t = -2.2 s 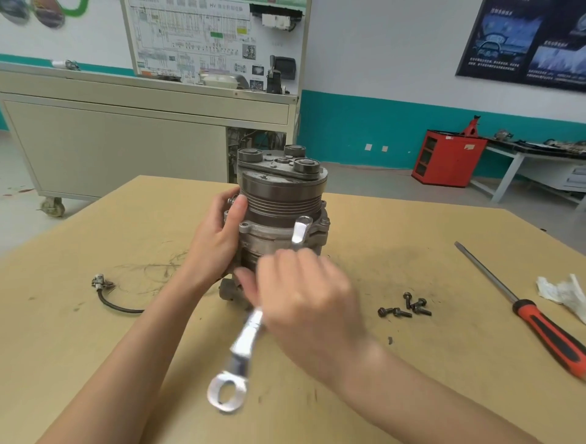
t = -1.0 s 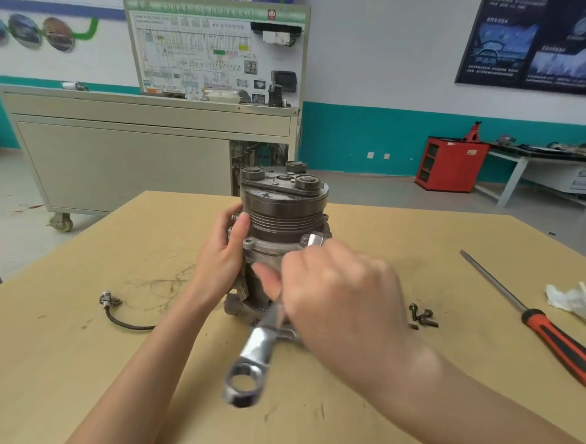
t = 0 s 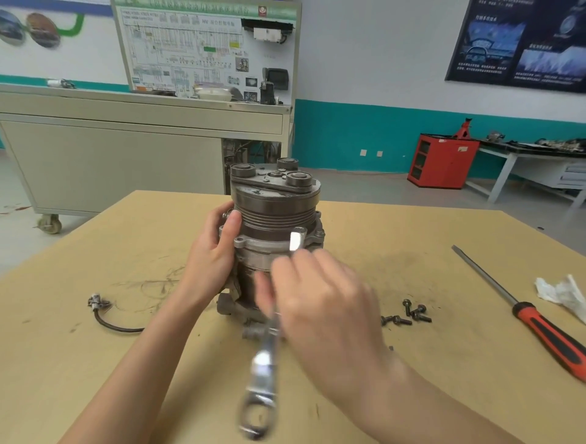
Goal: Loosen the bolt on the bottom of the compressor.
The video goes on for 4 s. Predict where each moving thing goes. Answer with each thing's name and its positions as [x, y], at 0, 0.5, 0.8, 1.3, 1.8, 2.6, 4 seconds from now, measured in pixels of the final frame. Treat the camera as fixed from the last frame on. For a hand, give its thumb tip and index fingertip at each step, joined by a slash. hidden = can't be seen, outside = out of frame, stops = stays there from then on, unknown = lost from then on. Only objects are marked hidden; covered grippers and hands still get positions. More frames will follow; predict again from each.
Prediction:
silver offset ring wrench: [274, 322] [347, 241] [396, 219] [253, 317] [371, 290] [347, 279] [355, 235]
right hand: [268, 263]/[284, 285] [336, 228]/[318, 235] [372, 185]/[343, 211] [244, 270]/[275, 289] [332, 271]/[313, 267] [311, 226]/[334, 260] [350, 217]/[331, 227]

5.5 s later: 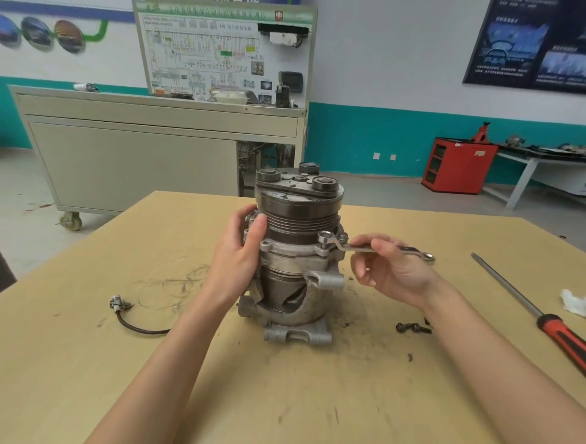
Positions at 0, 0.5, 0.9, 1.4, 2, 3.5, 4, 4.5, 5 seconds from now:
silver offset ring wrench: [375, 249] [437, 255] [327, 320] [316, 323] [385, 237] [387, 245] [367, 308] [399, 289] [402, 236]
right hand: [365, 240]/[346, 243] [376, 217]/[361, 244] [310, 250]/[333, 286] [309, 272]/[313, 289] [375, 220]/[358, 228] [369, 227]/[356, 239] [328, 260]/[333, 271] [364, 268]/[348, 268] [399, 217]/[382, 223]

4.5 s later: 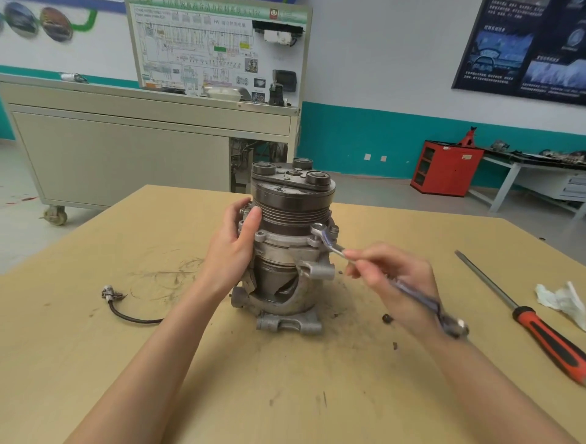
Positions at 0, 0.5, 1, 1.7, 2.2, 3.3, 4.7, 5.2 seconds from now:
silver offset ring wrench: [385, 277] [389, 229] [335, 241] [412, 276] [440, 240] [349, 316] [356, 313] [405, 233]
dark flange bolt: [315, 236] [318, 233] [356, 261] [401, 295] stops
left hand: [254, 209]/[256, 197] [256, 210]/[255, 196] [256, 210]/[254, 195] [243, 199]/[261, 198] [236, 196]/[260, 194] [323, 242]/[253, 175] [316, 240]/[245, 174] [315, 238]/[241, 175]
right hand: [353, 258]/[337, 258] [386, 210]/[370, 217] [304, 236]/[314, 230] [389, 283]/[402, 296] [422, 223]/[413, 242] [342, 268]/[334, 262] [345, 271]/[336, 266] [388, 215]/[366, 222]

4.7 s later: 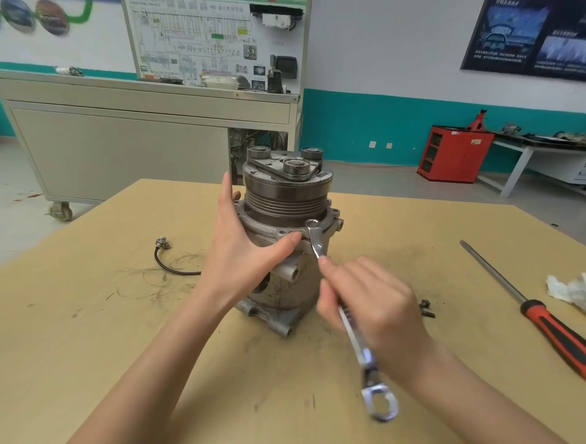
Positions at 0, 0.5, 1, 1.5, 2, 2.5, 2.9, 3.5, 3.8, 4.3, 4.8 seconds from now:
silver offset ring wrench: [345, 314] [399, 226] [322, 319] [367, 229] [403, 229] [332, 316] [328, 316] [334, 318] [381, 250] [414, 214] [337, 264]
right hand: [333, 268]/[324, 263] [380, 206]/[356, 214] [314, 270]/[317, 261] [350, 221]/[338, 220] [381, 216]/[356, 206] [324, 267]/[320, 258] [320, 271]/[320, 260] [321, 271]/[317, 272] [361, 244]/[348, 233] [374, 200]/[363, 199] [313, 240]/[321, 228]

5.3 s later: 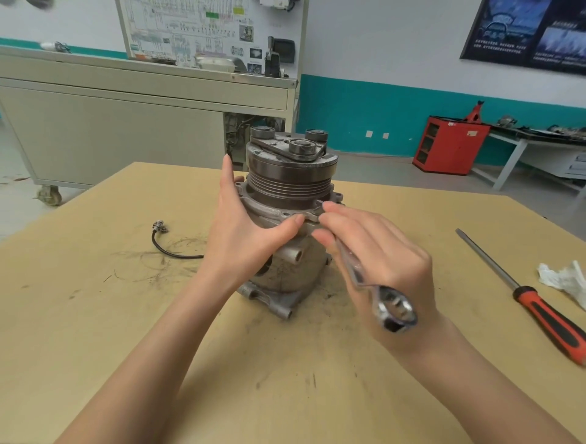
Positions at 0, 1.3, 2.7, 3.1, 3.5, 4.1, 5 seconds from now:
silver offset ring wrench: [352, 263] [428, 160] [362, 250] [301, 262] [260, 250] [325, 253] [417, 191]
left hand: [307, 216]/[226, 149] [307, 215]/[227, 149] [305, 216]/[230, 151] [302, 217]/[236, 156] [283, 207]/[243, 152] [300, 222]/[229, 151] [304, 216]/[230, 152]
right hand: [320, 222]/[328, 212] [370, 157]/[354, 168] [330, 227]/[336, 206] [291, 219]/[306, 220] [287, 214]/[290, 213] [307, 217]/[311, 219] [358, 179]/[342, 178]

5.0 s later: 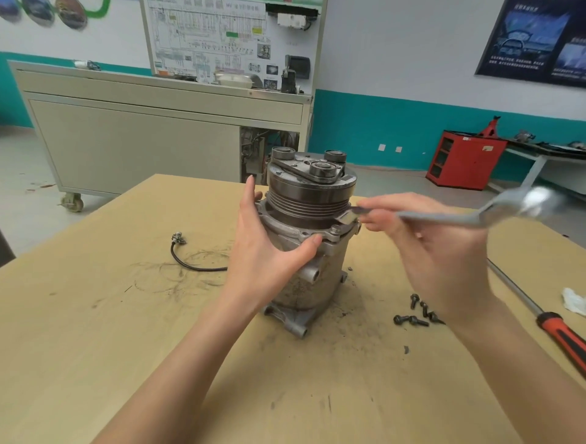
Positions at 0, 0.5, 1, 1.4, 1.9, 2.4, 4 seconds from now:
silver offset ring wrench: [440, 217] [405, 289] [400, 205] [442, 244] [405, 211] [427, 250] [429, 242]
dark flange bolt: [335, 230] [335, 228] [338, 224] [337, 227] [337, 229] [335, 217] [336, 224]
right hand: [379, 204]/[363, 200] [356, 247]/[347, 237] [394, 193]/[373, 198] [386, 218]/[366, 218] [385, 202]/[367, 205] [382, 229]/[363, 224] [398, 223]/[378, 221]

